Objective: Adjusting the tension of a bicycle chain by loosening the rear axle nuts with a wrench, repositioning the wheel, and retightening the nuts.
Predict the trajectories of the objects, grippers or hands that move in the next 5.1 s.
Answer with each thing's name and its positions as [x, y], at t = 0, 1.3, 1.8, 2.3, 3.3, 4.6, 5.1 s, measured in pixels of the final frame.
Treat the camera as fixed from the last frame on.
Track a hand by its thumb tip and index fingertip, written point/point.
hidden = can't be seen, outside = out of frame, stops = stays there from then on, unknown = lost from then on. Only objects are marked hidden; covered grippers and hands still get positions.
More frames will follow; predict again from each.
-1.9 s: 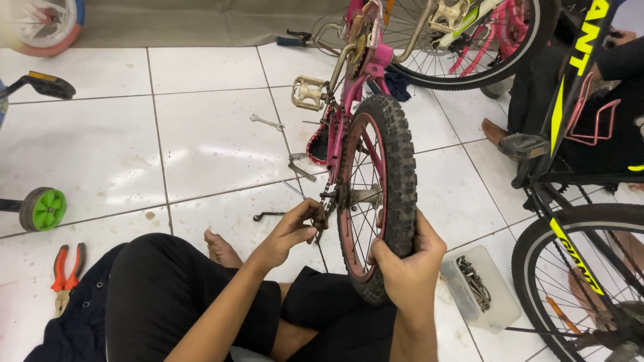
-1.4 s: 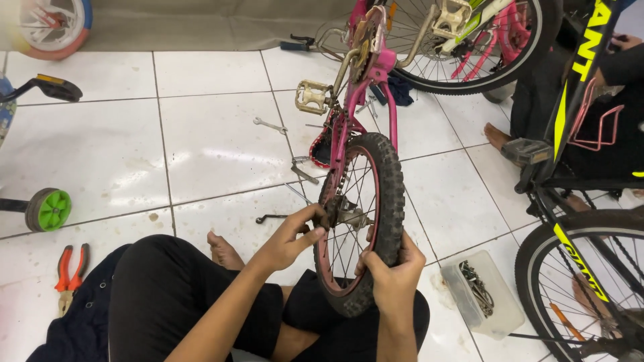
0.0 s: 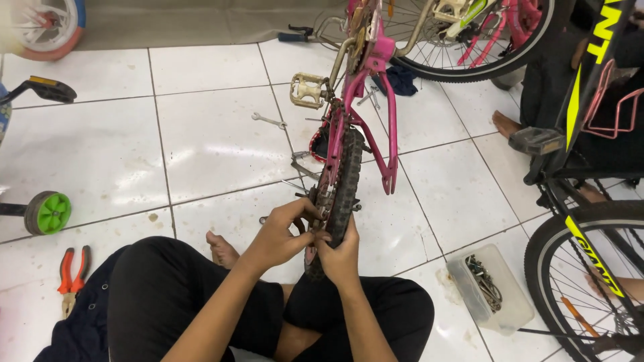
rusty bicycle chain: [324, 196] [323, 203] [325, 199] [322, 201] [330, 204] [333, 209] [325, 204]
left hand: [318, 232]/[321, 220] [316, 211]/[322, 204] [313, 206]/[319, 203] [315, 213]/[315, 211] [323, 203]/[336, 194] [318, 220]/[333, 209] [301, 189]/[317, 196]
right hand: [319, 232]/[323, 211] [327, 214]/[321, 205] [327, 209]/[323, 210] [330, 206]/[324, 210] [329, 231]/[342, 236] [329, 238]/[338, 227] [352, 212]/[347, 213]

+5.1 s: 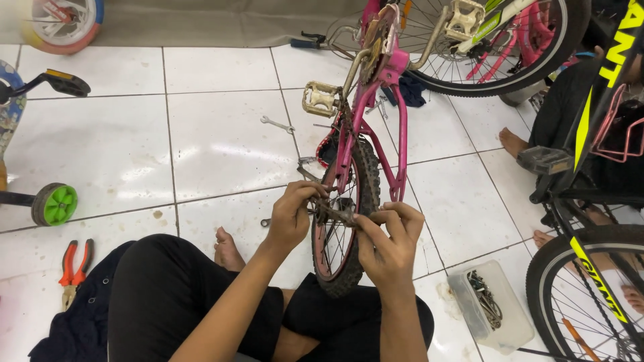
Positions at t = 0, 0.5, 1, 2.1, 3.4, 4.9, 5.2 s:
rusty bicycle chain: [332, 206] [325, 201] [326, 188] [341, 190] [315, 205] [314, 195] [318, 194]
left hand: [309, 189]/[324, 197] [294, 182]/[309, 195] [329, 202]/[320, 184] [336, 234]/[341, 222] [275, 250]/[300, 241] [303, 215]/[307, 200] [314, 217]/[314, 168]
right hand: [360, 216]/[355, 216] [341, 182]/[344, 194] [343, 177]/[337, 188] [350, 142]/[350, 148] [311, 231]/[308, 238] [316, 223]/[304, 213] [318, 222]/[305, 218]

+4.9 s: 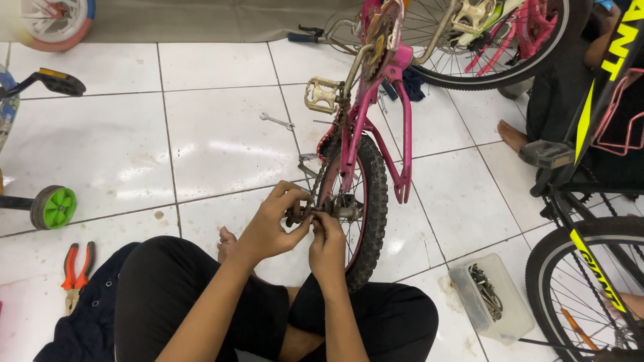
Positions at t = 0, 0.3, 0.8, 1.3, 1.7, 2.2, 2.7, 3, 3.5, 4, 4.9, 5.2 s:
rusty bicycle chain: [318, 196] [322, 195] [323, 192] [323, 190] [324, 189] [321, 186] [328, 186] [330, 186] [330, 189] [328, 189] [311, 173] [313, 180]
left hand: [307, 218]/[312, 202] [318, 219]/[318, 170] [321, 211]/[312, 209] [307, 204]/[313, 199] [304, 205]/[309, 203] [305, 200]/[298, 198] [330, 161]/[326, 164] [326, 187]/[330, 180] [329, 190]/[335, 187] [328, 193]/[333, 186] [309, 185]/[316, 192] [314, 197]/[306, 183]
right hand: [319, 224]/[307, 214] [322, 223]/[309, 219] [316, 227]/[303, 228] [304, 214]/[296, 212] [311, 199]/[303, 198] [299, 200]/[285, 201] [325, 237]/[312, 251] [324, 228]/[310, 240] [324, 222]/[309, 231] [314, 228]/[308, 232] [299, 210]/[295, 231] [304, 208]/[297, 219]

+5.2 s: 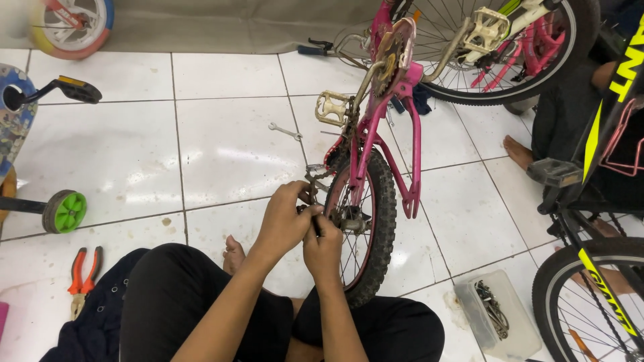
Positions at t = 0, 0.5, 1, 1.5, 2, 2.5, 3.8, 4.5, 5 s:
rusty bicycle chain: [319, 191] [317, 194] [329, 194] [328, 198] [326, 196] [315, 207] [336, 173] [318, 155] [309, 163]
left hand: [319, 208]/[312, 194] [311, 207]/[312, 199] [320, 214]/[321, 208] [312, 214]/[319, 199] [308, 213]/[312, 200] [306, 189]/[317, 192] [320, 170]/[348, 177] [315, 157]/[323, 157] [288, 145]/[303, 146]
right hand: [308, 219]/[301, 230] [314, 210]/[300, 209] [320, 200]/[313, 196] [327, 204]/[322, 200] [314, 202]/[316, 205] [322, 215]/[324, 220] [317, 185]/[330, 186] [316, 164]/[320, 164] [351, 127]/[357, 122]

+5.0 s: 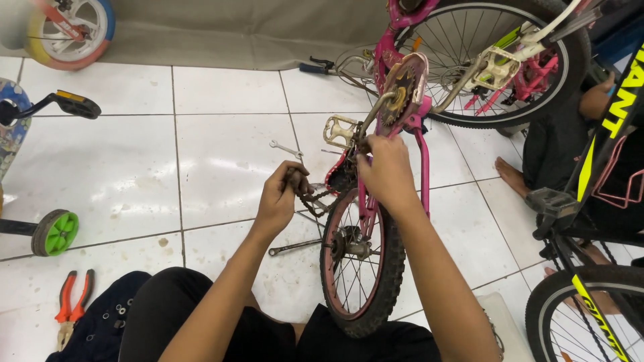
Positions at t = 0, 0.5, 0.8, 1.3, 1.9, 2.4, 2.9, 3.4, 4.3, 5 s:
rusty bicycle chain: [314, 191] [338, 208] [343, 208] [340, 211] [337, 200] [365, 206] [367, 209] [356, 203] [357, 165] [361, 169]
pink child's bicycle frame: [393, 127] [392, 128] [391, 125] [394, 130] [395, 130] [405, 133] stops
left hand: [295, 174]/[309, 175] [338, 227]/[334, 231] [343, 223]/[340, 214] [320, 222]/[328, 219] [331, 196]/[332, 192] [350, 196]/[364, 186] [349, 214]/[366, 196] [344, 217]/[350, 212] [364, 149]/[360, 155] [370, 145]/[364, 150]
right hand: [357, 157]/[362, 152] [355, 157]/[354, 157] [361, 135]/[370, 124] [362, 144]/[360, 145] [358, 180]/[356, 169] [359, 200]/[356, 181] [362, 205]/[359, 188] [369, 212]/[360, 195] [368, 213]/[358, 187] [369, 213]/[359, 187]

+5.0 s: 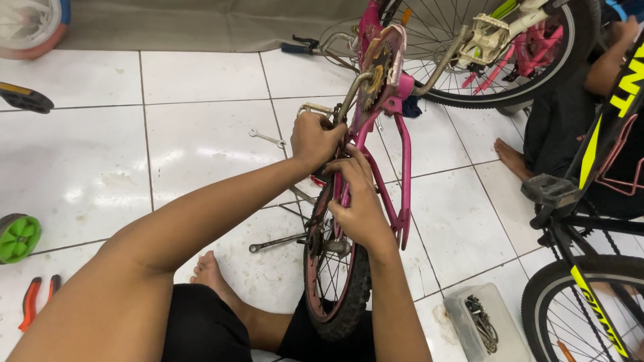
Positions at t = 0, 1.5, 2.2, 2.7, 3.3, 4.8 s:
rusty bicycle chain: [333, 156] [311, 181] [319, 163] [316, 154] [311, 149] [337, 130]
left hand: [342, 129]/[335, 135] [357, 132]/[345, 130] [363, 111]/[359, 118] [336, 127]/[327, 136] [341, 90]/[335, 97] [337, 134]/[335, 126]
right hand: [336, 207]/[324, 178] [334, 205]/[323, 182] [332, 204]/[321, 181] [332, 205]/[322, 183] [334, 205]/[322, 183] [347, 164]/[350, 165]

